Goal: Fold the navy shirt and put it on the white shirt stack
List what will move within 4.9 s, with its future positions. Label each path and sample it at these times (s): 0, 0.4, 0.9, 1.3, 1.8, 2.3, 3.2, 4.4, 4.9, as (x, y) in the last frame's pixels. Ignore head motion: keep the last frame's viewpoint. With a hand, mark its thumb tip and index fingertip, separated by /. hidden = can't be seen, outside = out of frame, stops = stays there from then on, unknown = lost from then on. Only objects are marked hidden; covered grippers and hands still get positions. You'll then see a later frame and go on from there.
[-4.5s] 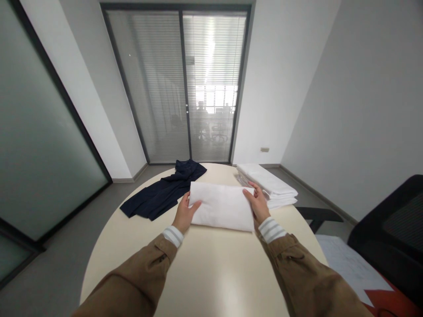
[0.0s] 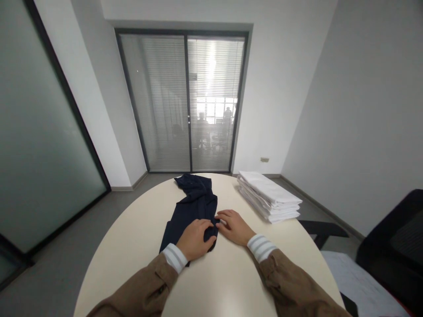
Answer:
navy shirt: (195, 210) (197, 211) (200, 212) (205, 210) (208, 211) (207, 210) (208, 211) (203, 228) (201, 239)
left hand: (213, 238)/(215, 228) (207, 236)/(216, 223) (210, 229)/(209, 221) (198, 219)/(199, 222) (193, 224)/(195, 215) (185, 210)/(187, 210) (198, 223)/(200, 216) (183, 216)/(178, 207) (172, 210)/(171, 211)
right hand: (218, 225)/(214, 219) (217, 227)/(216, 224) (224, 221)/(224, 223) (229, 215)/(230, 219) (243, 207)/(242, 208) (222, 228)/(219, 225) (223, 221)/(226, 226) (223, 236)/(220, 226) (229, 225)/(227, 214)

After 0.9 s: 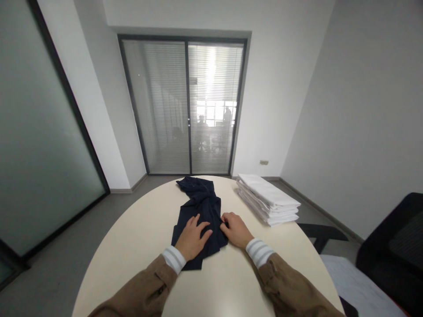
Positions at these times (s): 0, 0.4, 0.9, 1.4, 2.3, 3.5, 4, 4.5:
navy shirt: (200, 214) (204, 212) (207, 213) (206, 212) (208, 214) (202, 230) (201, 241) (200, 241)
left hand: (210, 232)/(209, 224) (198, 221)/(198, 225) (192, 226)/(195, 217) (184, 212)/(187, 212) (198, 225)/(200, 219) (182, 218)/(178, 209) (171, 212)/(171, 214) (138, 203)/(136, 202)
right hand: (223, 224)/(224, 226) (228, 217)/(230, 221) (242, 209)/(242, 211) (221, 231)/(218, 227) (223, 223)/(226, 228) (222, 239)/(219, 228) (228, 228)/(226, 217) (240, 209)/(240, 207)

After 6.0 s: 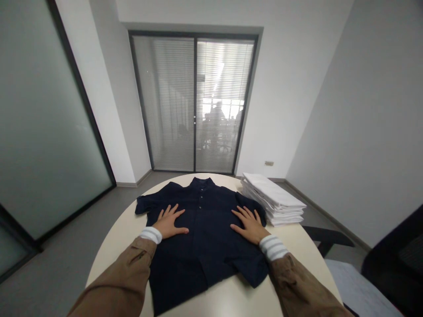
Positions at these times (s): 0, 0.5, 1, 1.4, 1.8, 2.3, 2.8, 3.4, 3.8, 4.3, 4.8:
navy shirt: (204, 235) (203, 229) (204, 222) (204, 216) (204, 214) (202, 206) (202, 213) (203, 209) (203, 209) (203, 209) (204, 206)
left hand: (188, 231)/(184, 210) (190, 222)/(189, 210) (204, 254)/(201, 239) (201, 247)/(195, 240) (196, 230)/(185, 230) (162, 196)/(164, 206) (183, 218)/(182, 216) (155, 195)/(159, 202) (152, 199)/(161, 205) (178, 213)/(177, 213) (159, 204)/(158, 202)
right hand: (231, 225)/(232, 211) (227, 230)/(228, 218) (228, 228)/(231, 213) (237, 220)/(243, 212) (245, 215)/(242, 211) (243, 211)/(239, 199) (234, 230)/(229, 215) (249, 207)/(247, 203) (243, 213)/(241, 199) (242, 222)/(238, 221) (246, 216)/(242, 211)

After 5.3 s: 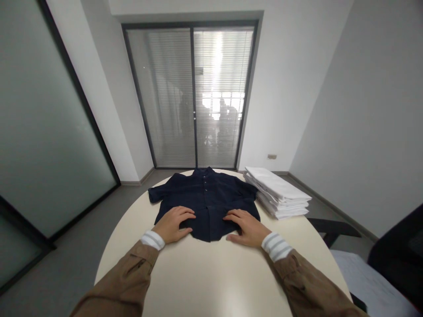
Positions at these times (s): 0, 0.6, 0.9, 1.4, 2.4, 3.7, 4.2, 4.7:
navy shirt: (206, 204) (206, 203) (212, 226) (213, 232) (210, 229) stops
left hand: (191, 229)/(195, 219) (198, 226)/(192, 231) (204, 275)/(200, 269) (199, 259)/(210, 234) outside/(177, 247) (215, 223)/(211, 208) (214, 224)/(211, 209) (225, 215)/(224, 206)
right hand: (228, 235)/(225, 221) (235, 214)/(237, 224) (244, 231)/(239, 226) (265, 276)/(241, 222) (253, 262)/(244, 227) (226, 214)/(228, 202) (234, 214)/(238, 204) (245, 209)/(249, 201)

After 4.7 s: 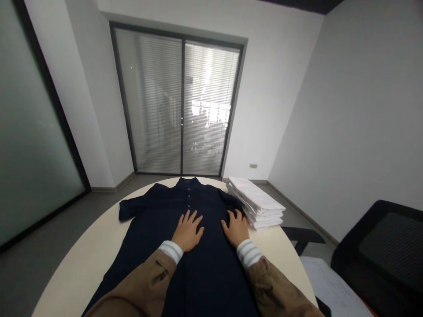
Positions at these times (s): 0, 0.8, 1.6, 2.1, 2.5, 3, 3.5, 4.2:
right hand: (224, 221)/(229, 212) (220, 223)/(214, 222) (207, 214)/(214, 208) (206, 212)/(212, 203) (201, 211)/(205, 202) (209, 210)/(214, 203) (201, 214)/(204, 204) unknown

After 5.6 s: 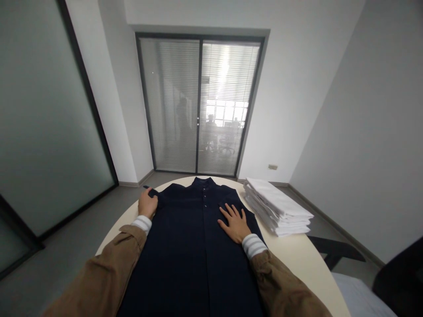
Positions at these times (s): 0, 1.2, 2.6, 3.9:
left hand: (155, 195)/(154, 187) (192, 208)/(190, 199) (165, 212)/(161, 207) (191, 216)/(193, 205)
right hand: (218, 220)/(220, 208) (221, 215)/(226, 205) (209, 223)/(214, 211) (200, 244)/(196, 226)

